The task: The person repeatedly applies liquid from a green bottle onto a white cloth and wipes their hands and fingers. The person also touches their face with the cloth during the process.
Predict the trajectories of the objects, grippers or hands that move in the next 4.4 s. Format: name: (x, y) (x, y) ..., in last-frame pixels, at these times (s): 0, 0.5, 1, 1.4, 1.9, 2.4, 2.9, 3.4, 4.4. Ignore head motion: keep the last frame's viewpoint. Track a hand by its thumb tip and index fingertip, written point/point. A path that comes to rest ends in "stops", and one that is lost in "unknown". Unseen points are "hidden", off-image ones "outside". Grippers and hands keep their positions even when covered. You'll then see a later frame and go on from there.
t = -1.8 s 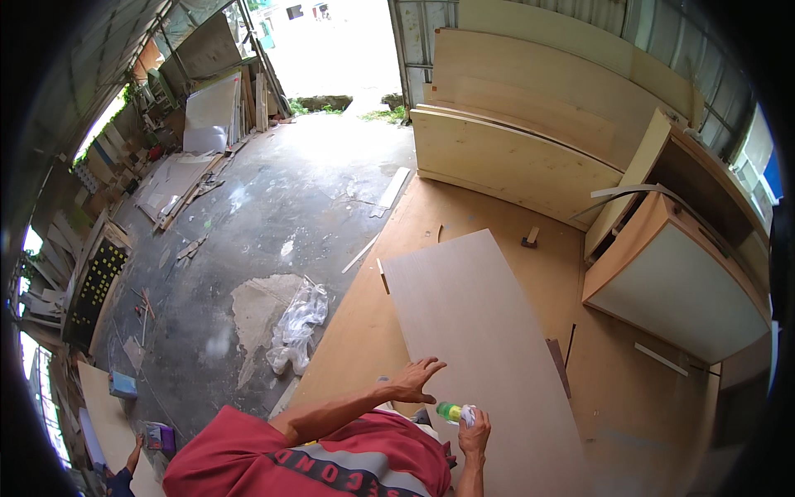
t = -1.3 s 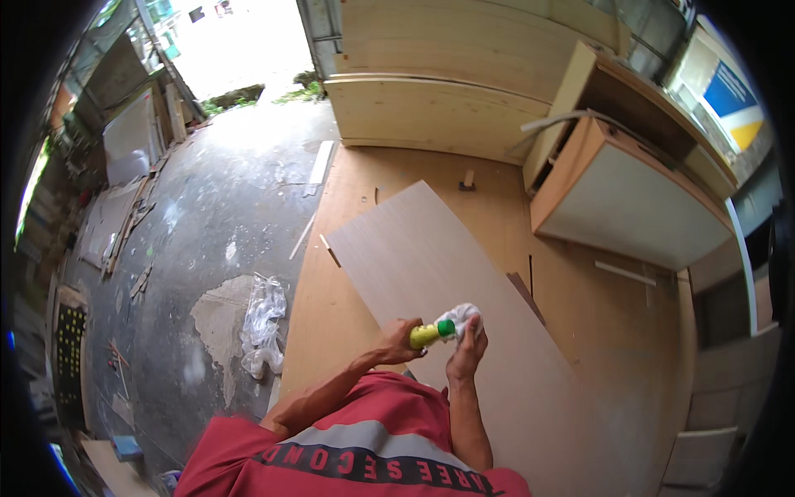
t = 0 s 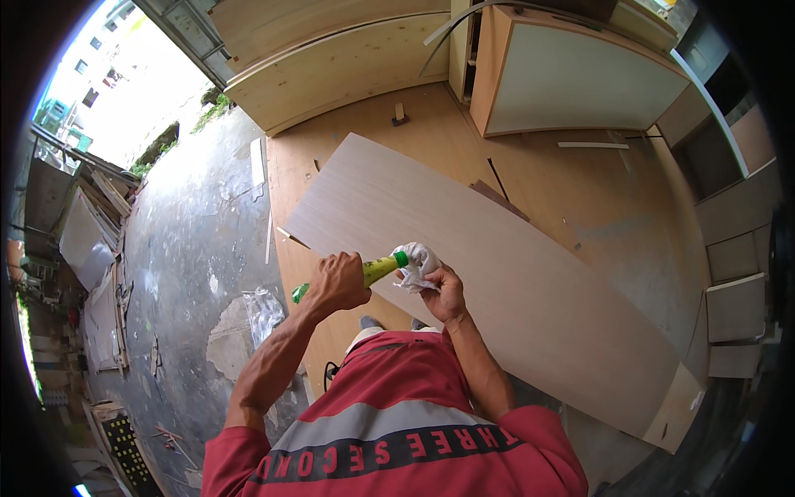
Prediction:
green bottle with yellow label: (364, 272) (370, 278) (366, 277) (370, 280) (363, 276) (373, 288) (356, 272) (374, 287) (410, 285)
small white cloth: (419, 265) (420, 266) (419, 270) (419, 272) (418, 272) (419, 263) (418, 265) (418, 260) (434, 270)
left hand: (362, 289)/(349, 272) (366, 294)/(354, 277) (361, 295)/(351, 278) (363, 297)/(353, 280) (358, 294)/(347, 277) (366, 303)/(358, 288) (353, 287)/(342, 273) (366, 302)/(359, 285) (411, 303)/(406, 269)
right hand: (430, 275)/(413, 254) (441, 258)/(418, 250) (439, 254)/(416, 256) (437, 255)/(412, 257) (437, 254)/(411, 257) (442, 249)/(417, 248) (444, 248)/(417, 249) (440, 249)/(417, 247) (421, 279)/(431, 268)

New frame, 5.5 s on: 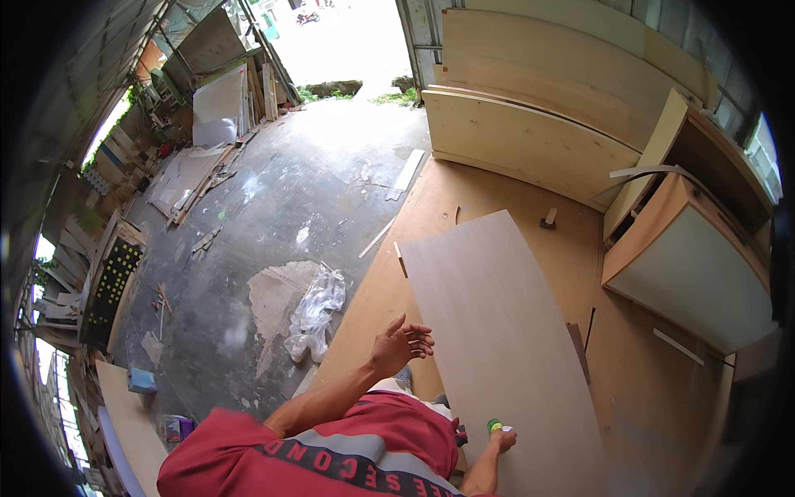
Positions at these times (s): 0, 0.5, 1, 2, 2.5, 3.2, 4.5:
small white cloth: (507, 430) (525, 423) (468, 325) (454, 325) (474, 332) (455, 336) (451, 357)
left hand: (401, 314)/(428, 331) (424, 306)/(462, 313) (471, 332)/(491, 310) (453, 329)/(488, 312) (454, 327)/(497, 326) (468, 341)/(496, 326) (454, 357)/(489, 331)
right hand: (500, 430)/(508, 434) (533, 416)/(529, 415) (477, 341)/(484, 319) (454, 342)/(471, 315) (488, 349)/(484, 325) (469, 343)/(467, 321) (475, 347)/(455, 342)

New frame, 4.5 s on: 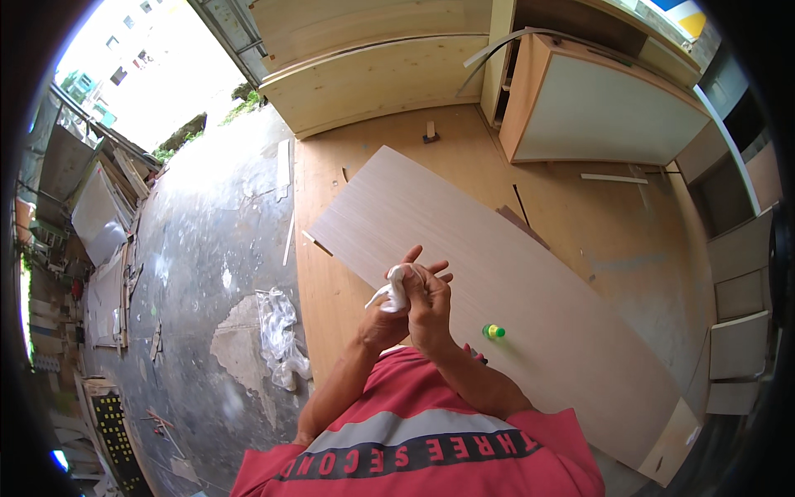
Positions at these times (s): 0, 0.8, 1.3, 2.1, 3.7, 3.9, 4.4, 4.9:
small white cloth: (394, 290) (387, 301) (370, 310) (377, 311) (365, 281) (365, 276) (331, 289) (414, 297)
left hand: (394, 288)/(415, 248) (398, 283)/(416, 240) (375, 295)/(403, 229) (404, 281)/(417, 237) (341, 268)/(366, 263) (345, 279)/(369, 269) (313, 289)/(330, 269) (428, 319)/(424, 285)
right hand: (408, 268)/(389, 275) (395, 283)/(377, 278) (387, 302)/(369, 293) (395, 300)/(376, 298) (454, 286)/(377, 282) (380, 319)/(361, 274) (457, 268)/(389, 261) (476, 245)/(417, 229)

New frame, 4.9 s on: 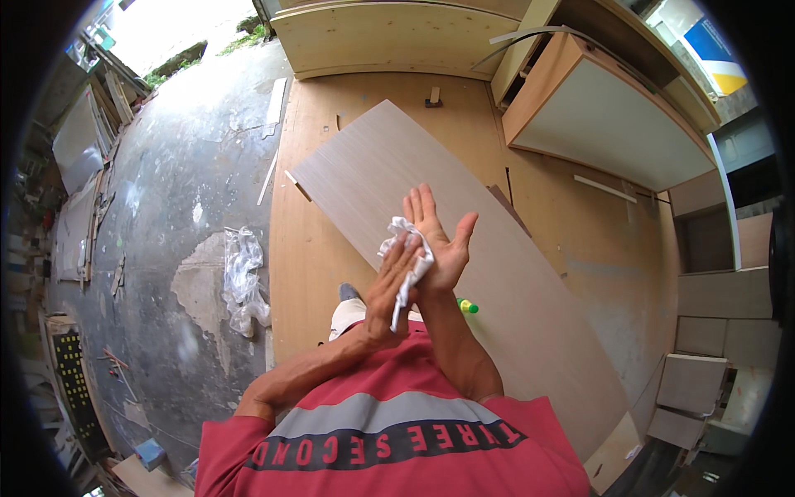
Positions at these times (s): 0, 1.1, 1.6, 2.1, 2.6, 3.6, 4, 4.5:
small white cloth: (407, 257) (370, 253) (436, 249) (435, 256) (442, 286) (433, 294) (428, 292) (440, 298)
left hand: (417, 283)/(420, 247) (366, 237)/(362, 219) (433, 294)/(447, 262) (434, 278)/(445, 258) (434, 285)/(445, 264) (429, 305)/(442, 282) (428, 305)/(440, 279) (431, 308)/(445, 288)
right hand: (481, 216)/(418, 187) (495, 220)/(444, 192) (492, 226)/(441, 198) (496, 229)/(444, 201) (497, 221)/(447, 190) (503, 233)/(446, 192) unknown

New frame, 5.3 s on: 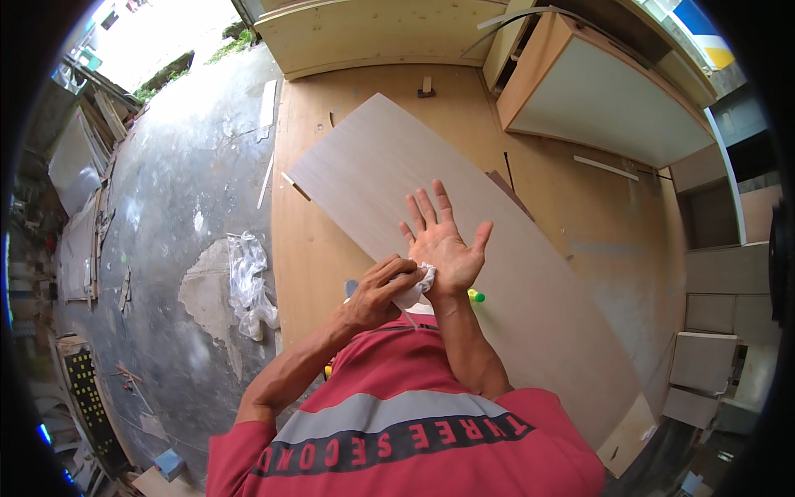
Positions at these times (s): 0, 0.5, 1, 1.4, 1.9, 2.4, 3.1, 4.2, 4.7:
small white cloth: (416, 285) (443, 288) (415, 288) (396, 255) (334, 213) (332, 272) (324, 291) (283, 231) (321, 246)
left hand: (418, 298)/(432, 273) (431, 299)/(445, 277) (420, 287)/(428, 267) (411, 254)/(408, 238) (349, 228)/(349, 203) (328, 267)/(333, 248) (330, 293)/(328, 273) (275, 215)/(284, 213) (215, 215)/(262, 203)
right hand: (490, 220)/(428, 184) (480, 217)/(416, 185) (521, 220)/(469, 172) (528, 219)/(482, 165) (434, 204)/(383, 156) (418, 224)/(377, 166) (430, 245)/(403, 180) (308, 222)/(308, 208) (326, 222)/(336, 223)

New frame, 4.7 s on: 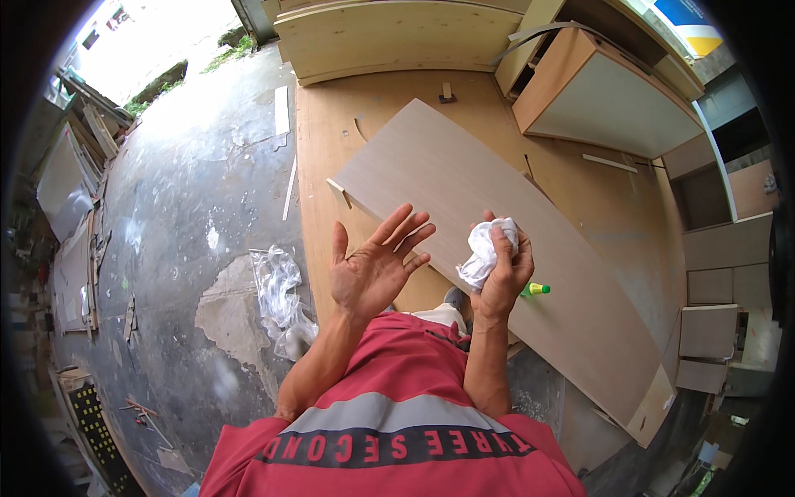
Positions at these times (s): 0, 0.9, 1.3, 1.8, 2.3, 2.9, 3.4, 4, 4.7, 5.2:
small white cloth: (487, 251) (469, 268) (459, 272) (463, 285) (460, 284) (431, 332) (374, 357) (391, 372) (410, 356) (418, 361)
left hand: (337, 221)/(408, 207) (324, 266)/(421, 235) (348, 271)/(424, 246) (343, 244)/(420, 245) (337, 252)/(425, 258) (293, 301)/(423, 242) (324, 365)/(433, 242) (379, 402)/(446, 262) (408, 353)/(371, 207) (414, 365)/(367, 209)
right hand: (497, 228)/(500, 228) (450, 261)/(459, 257) (451, 267)/(459, 268) (450, 276)/(458, 271) (445, 278)/(455, 273) (407, 320)/(412, 304) (360, 364)/(347, 344) (385, 376)/(381, 360) (388, 372)/(394, 349) (386, 364)/(402, 354)

